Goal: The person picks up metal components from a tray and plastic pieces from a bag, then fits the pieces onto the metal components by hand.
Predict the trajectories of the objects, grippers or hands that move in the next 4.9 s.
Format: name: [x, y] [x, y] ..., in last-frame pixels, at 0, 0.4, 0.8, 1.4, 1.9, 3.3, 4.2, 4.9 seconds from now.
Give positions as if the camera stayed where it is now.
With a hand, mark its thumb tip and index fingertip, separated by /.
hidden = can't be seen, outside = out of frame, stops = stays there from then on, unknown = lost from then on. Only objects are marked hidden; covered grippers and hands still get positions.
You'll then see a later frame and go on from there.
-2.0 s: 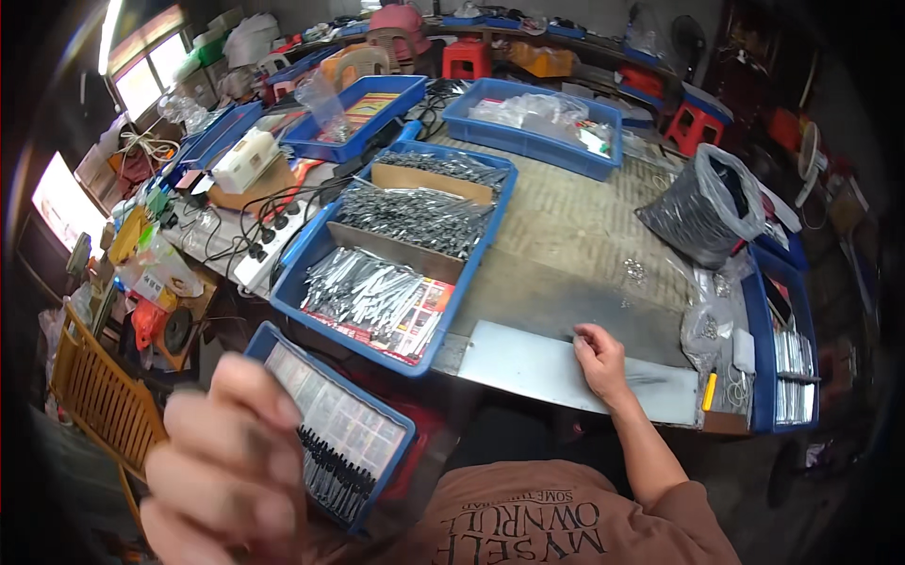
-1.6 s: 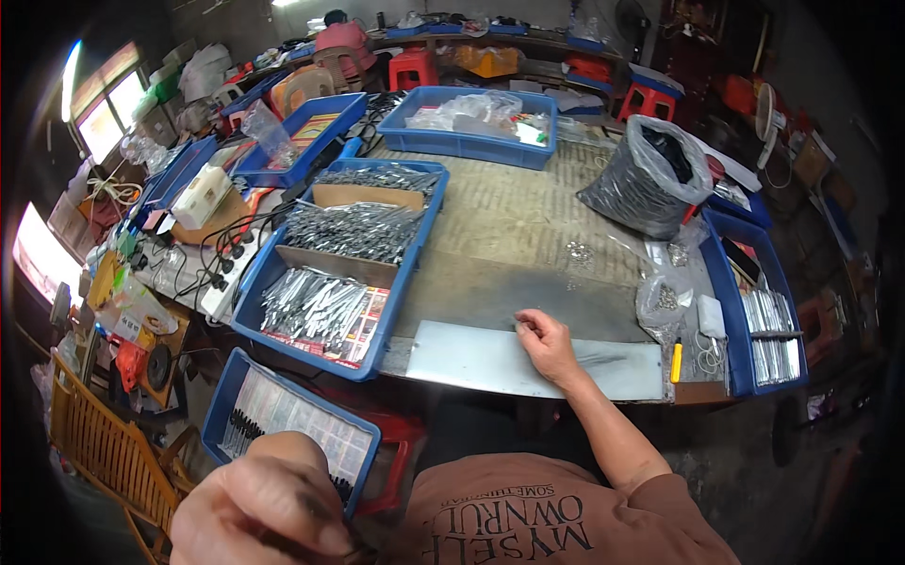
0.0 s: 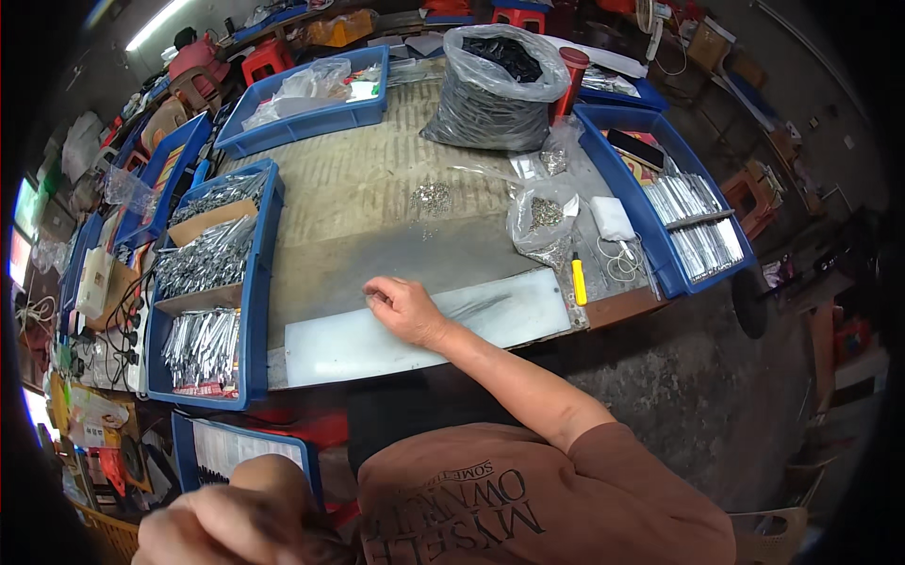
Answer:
slim silver metal compass leg: hidden hidden hidden hidden hidden [379, 347] [310, 344] [334, 348]
right hand: [372, 299]/[370, 288] [378, 299]/[374, 289] [388, 297]/[384, 288] [392, 290]/[388, 284] [394, 287]/[389, 282] [390, 333]/[398, 330] [628, 192]/[628, 182] [657, 212]/[655, 209]

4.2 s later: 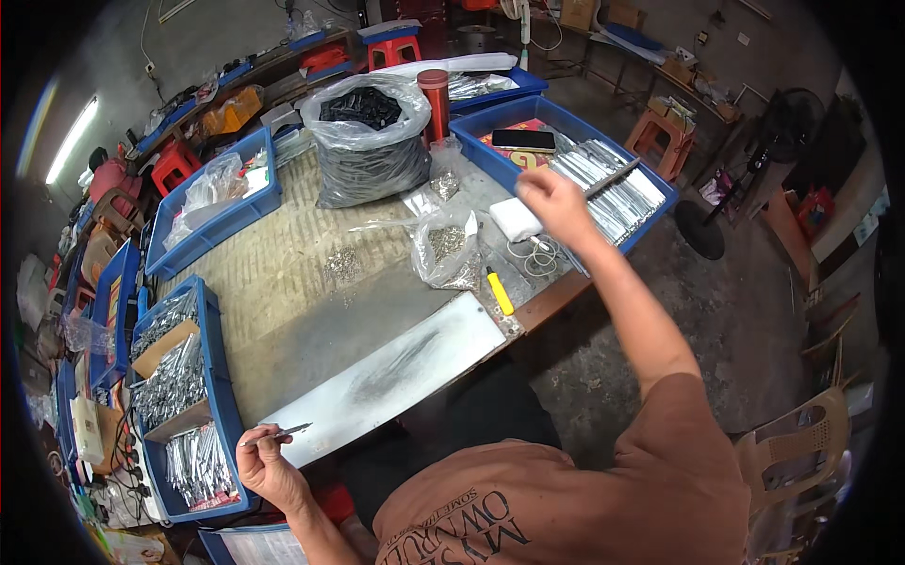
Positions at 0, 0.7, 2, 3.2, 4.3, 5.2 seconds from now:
slim silver metal compass leg: [280, 434] [301, 431] [366, 399] stops
slim silver metal compass leg: hidden hidden [389, 352] [372, 390] stops
left hand: [265, 434]/[265, 431] [288, 426]/[291, 428] [363, 388]/[362, 387] stops
right hand: [520, 192]/[519, 181] [565, 193]/[564, 190] [412, 373]/[420, 365] [388, 407]/[391, 400] [384, 409]/[398, 405] [378, 409]/[387, 411]

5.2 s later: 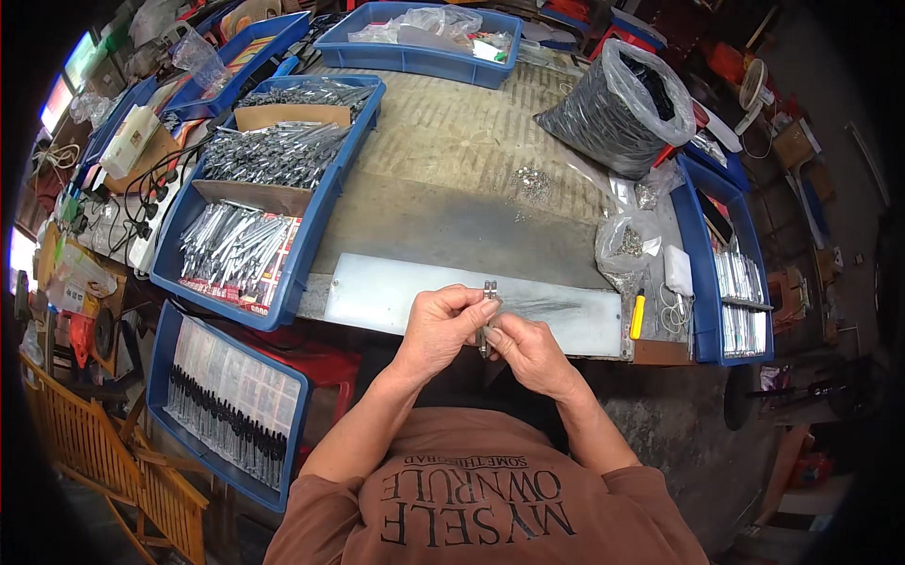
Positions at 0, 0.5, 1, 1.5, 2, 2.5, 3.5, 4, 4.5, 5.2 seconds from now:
slim silver metal compass leg: [485, 308] [486, 308] [487, 309] [486, 313] [489, 311] [493, 299] [498, 293] [489, 343] [513, 291] [506, 290]
slim silver metal compass leg: [492, 309] [493, 309] [493, 311] [493, 314] [494, 313] [500, 301] [503, 295] [492, 345] [514, 295] [507, 294]
left hand: [494, 303]/[499, 302] [494, 302]/[497, 304] [496, 306]/[498, 306] [497, 308]/[495, 319] [501, 301]/[499, 313] [507, 288]/[508, 293] [512, 275]/[511, 283] [510, 325]/[498, 331] [512, 294]/[512, 285] [498, 292]/[498, 285]
right hand: [489, 329]/[489, 336] [489, 328]/[488, 338] [488, 330]/[485, 334] [487, 333]/[482, 341] [490, 324]/[484, 336] [496, 310]/[495, 328] [502, 304]/[503, 321] [520, 308]/[523, 306] [524, 276]/[530, 288] [660, 95]/[656, 88]

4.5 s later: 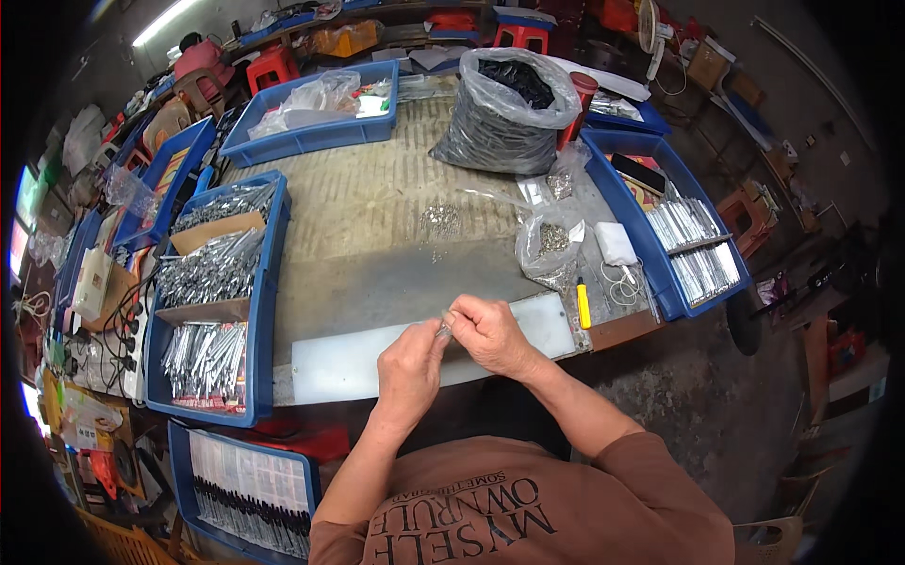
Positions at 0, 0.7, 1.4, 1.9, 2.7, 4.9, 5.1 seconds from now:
slim silver metal compass leg: [443, 331] [446, 328] [444, 332] [445, 328] [451, 331] [462, 359] [463, 358]
slim silver metal compass leg: [445, 333] [448, 331] [447, 335] [448, 331] [454, 336] [463, 362] [464, 362]
small black plastic cap: hidden hidden hidden hidden [518, 218] [480, 361] [481, 356]
left hand: [443, 333]/[440, 325] [440, 332]/[436, 326] [442, 338]/[438, 334] [442, 333]/[437, 329] [449, 335]/[444, 330] [457, 362]/[452, 354] [457, 362]/[452, 355]
right hand: [447, 314]/[459, 322] [534, 84]/[529, 79] [498, 98]/[497, 93] [517, 90]/[516, 87] [530, 197]/[521, 194] [489, 341]/[482, 348] [485, 341]/[478, 352]

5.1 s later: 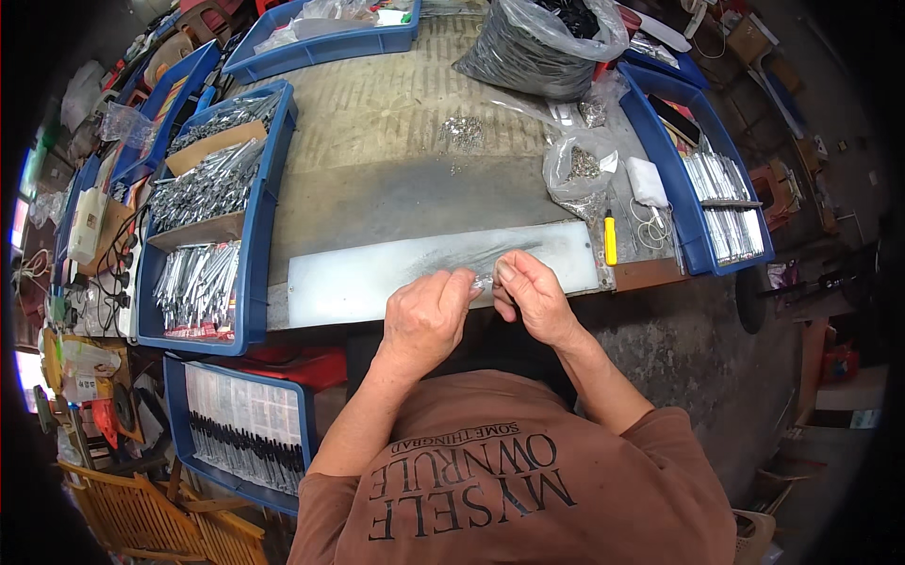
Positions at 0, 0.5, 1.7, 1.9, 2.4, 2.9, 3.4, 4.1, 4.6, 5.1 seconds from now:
small black plastic cap: [498, 281] hidden [502, 277] [500, 278] [491, 284] [489, 297] [489, 295] [486, 302] [487, 315] [485, 322]
left hand: [471, 286]/[467, 278] [472, 290]/[468, 281] [466, 290]/[463, 282] [467, 291]/[464, 283] [468, 294]/[467, 285] [471, 303]/[470, 292] [475, 304]/[468, 294] [473, 311]/[464, 304] [472, 321]/[464, 313] [468, 328]/[462, 320]
right hand: [505, 265]/[494, 277] [489, 277]/[493, 290] [516, 248]/[520, 262] [514, 248]/[518, 263] [503, 257]/[508, 274] [498, 278]/[507, 293] [494, 287]/[501, 286] [491, 313]/[488, 292] [494, 322]/[493, 303] [492, 331]/[493, 312]

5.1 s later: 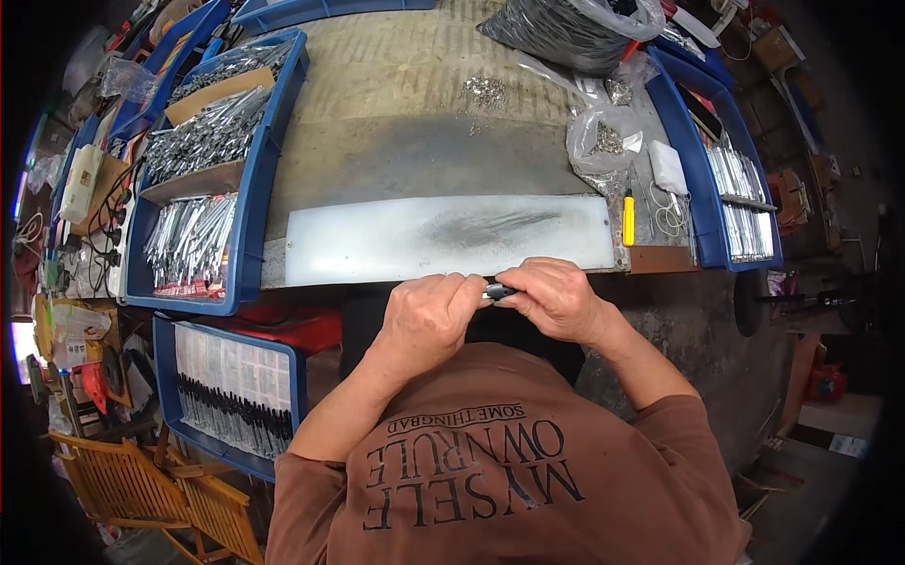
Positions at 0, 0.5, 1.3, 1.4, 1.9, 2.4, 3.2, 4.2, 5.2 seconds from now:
slim silver metal compass leg: hidden hidden hidden hidden [523, 265] [495, 225] [491, 227] [491, 227] hidden
slim silver metal compass leg: hidden hidden hidden hidden [524, 269] [497, 229] [492, 230] [492, 231] hidden
small black plastic cap: [498, 291] [509, 310] [510, 294] [511, 293] [506, 267] [481, 231] stops
left hand: [478, 297]/[473, 287] [491, 312]/[488, 300] [491, 301]/[486, 287] [491, 300]/[487, 287] [485, 274]/[483, 262] [471, 238]/[463, 235] [469, 240]/[460, 233] [470, 241]/[460, 234] [477, 241]/[465, 235]
right hand: [503, 301]/[507, 281] [512, 319]/[513, 297] [517, 305]/[520, 282] [516, 304]/[519, 282] [524, 277]/[523, 239] [550, 195]/[547, 184] [601, 147]/[601, 144] [608, 145]/[608, 148] [494, 225]/[494, 218]

